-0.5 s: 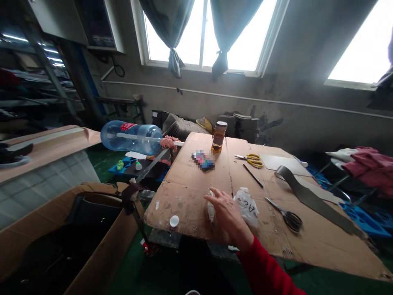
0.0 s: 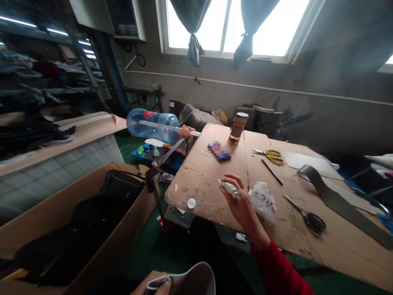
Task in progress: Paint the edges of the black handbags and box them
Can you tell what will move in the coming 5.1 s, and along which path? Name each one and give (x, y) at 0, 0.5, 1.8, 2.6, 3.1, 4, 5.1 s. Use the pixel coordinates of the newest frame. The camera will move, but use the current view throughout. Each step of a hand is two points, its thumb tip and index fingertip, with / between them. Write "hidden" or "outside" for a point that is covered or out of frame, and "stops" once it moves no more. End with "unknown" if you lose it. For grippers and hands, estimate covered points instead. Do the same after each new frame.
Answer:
black handbag with beige lining: hidden (186, 293) (195, 292) (201, 282) (210, 271) (212, 272) (199, 282)
white edge-paint applicator tool: (230, 189) (232, 193) (219, 194) (218, 195) (220, 196) (216, 197) (216, 196)
right hand: (224, 188)/(220, 183) (223, 192)/(218, 191) (206, 195)/(207, 197) (207, 196)/(207, 201) (212, 196)/(212, 201) (207, 199)/(210, 210) (206, 198)/(205, 205)

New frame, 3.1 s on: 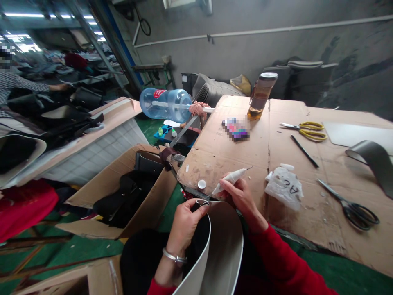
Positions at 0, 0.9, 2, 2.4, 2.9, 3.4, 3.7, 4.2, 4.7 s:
black handbag with beige lining: (215, 247) (217, 248) (206, 253) (205, 254) (208, 253) (211, 255) (212, 255) (195, 265) (178, 285)
white edge-paint applicator tool: (230, 179) (225, 180) (226, 178) (228, 177) (228, 180) (226, 182) (226, 181) (241, 175) (245, 177)
left hand: (211, 205)/(210, 203) (210, 206)/(213, 207) (198, 205)/(198, 204) (200, 206)/(200, 204) (202, 203)/(199, 202) (206, 203)/(202, 202) (209, 203)/(205, 203) (192, 208)/(187, 209) (163, 226)/(164, 220)
right hand: (220, 180)/(221, 183) (215, 182)/(219, 192) (214, 181)/(214, 186) (216, 178)/(216, 185) (218, 185)/(218, 193) (215, 186)/(215, 194) (216, 187)/(216, 193) (228, 174)/(227, 176) (232, 174)/(229, 169)

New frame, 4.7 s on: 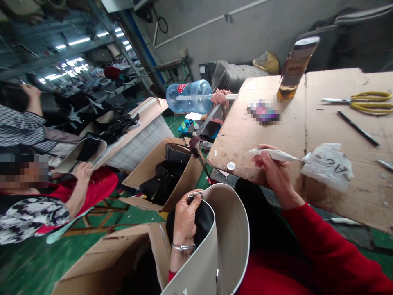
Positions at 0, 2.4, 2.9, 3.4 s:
black handbag with beige lining: (218, 238) (157, 239) (153, 250) (150, 249)
white edge-paint applicator tool: (276, 154) (195, 186) (186, 192) (185, 198)
left hand: (202, 194)/(200, 192) (93, 294)/(89, 294) unknown
right hand: (263, 152)/(258, 148) (191, 191)/(185, 185) (191, 197)/(179, 192) (188, 204)/(176, 202)

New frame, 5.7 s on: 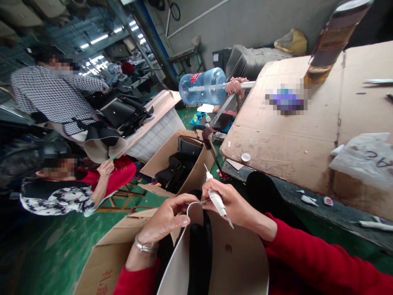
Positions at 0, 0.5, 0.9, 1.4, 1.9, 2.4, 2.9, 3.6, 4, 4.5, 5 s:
black handbag with beige lining: (212, 250) (221, 245) (228, 240) (247, 216) (254, 206) (256, 206) (256, 206) (262, 210) (264, 211) (267, 217) (253, 208)
white edge-paint applicator tool: (217, 199) (219, 197) (231, 187) (293, 148) (283, 149) (275, 152) (285, 148) (282, 151) (280, 152) (275, 154) (281, 148)
left hand: (193, 220)/(202, 203) (212, 207)/(211, 209) (214, 198)/(214, 198) (232, 179)/(230, 182) (247, 175)/(243, 177) (249, 172)/(244, 174) (251, 173)/(247, 174) (256, 176)/(254, 176) (259, 176)/(257, 178) (262, 182)/(260, 186) (242, 167)/(239, 167)
right hand: (203, 206)/(208, 202) (203, 202)/(211, 197) (218, 185)/(216, 180) (274, 146)/(269, 134) (266, 148)/(265, 155) (260, 152)/(259, 156) (268, 148)/(267, 155) (269, 151)/(268, 162) (265, 153)/(266, 163) (263, 155)/(269, 167) (264, 149)/(263, 154)

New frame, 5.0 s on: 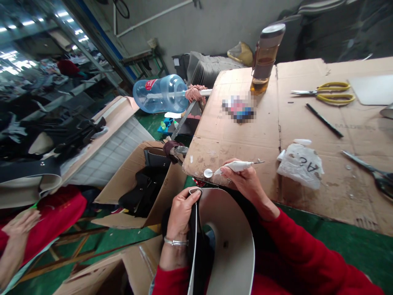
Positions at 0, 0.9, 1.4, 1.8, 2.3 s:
black handbag with beige lining: (218, 242) (224, 240) (226, 242) (227, 244) (225, 250)
white edge-paint applicator tool: (238, 166) (239, 168) (235, 171) (233, 170) (242, 174)
left hand: (203, 191)/(202, 190) (209, 191)/(202, 186) (211, 192)/(204, 187) (215, 194)/(209, 189) (205, 195)/(199, 192)
right hand: (222, 169)/(222, 172) (225, 170)/(227, 178) (222, 175)/(225, 183) (220, 175)/(223, 184) (224, 181)/(225, 182)

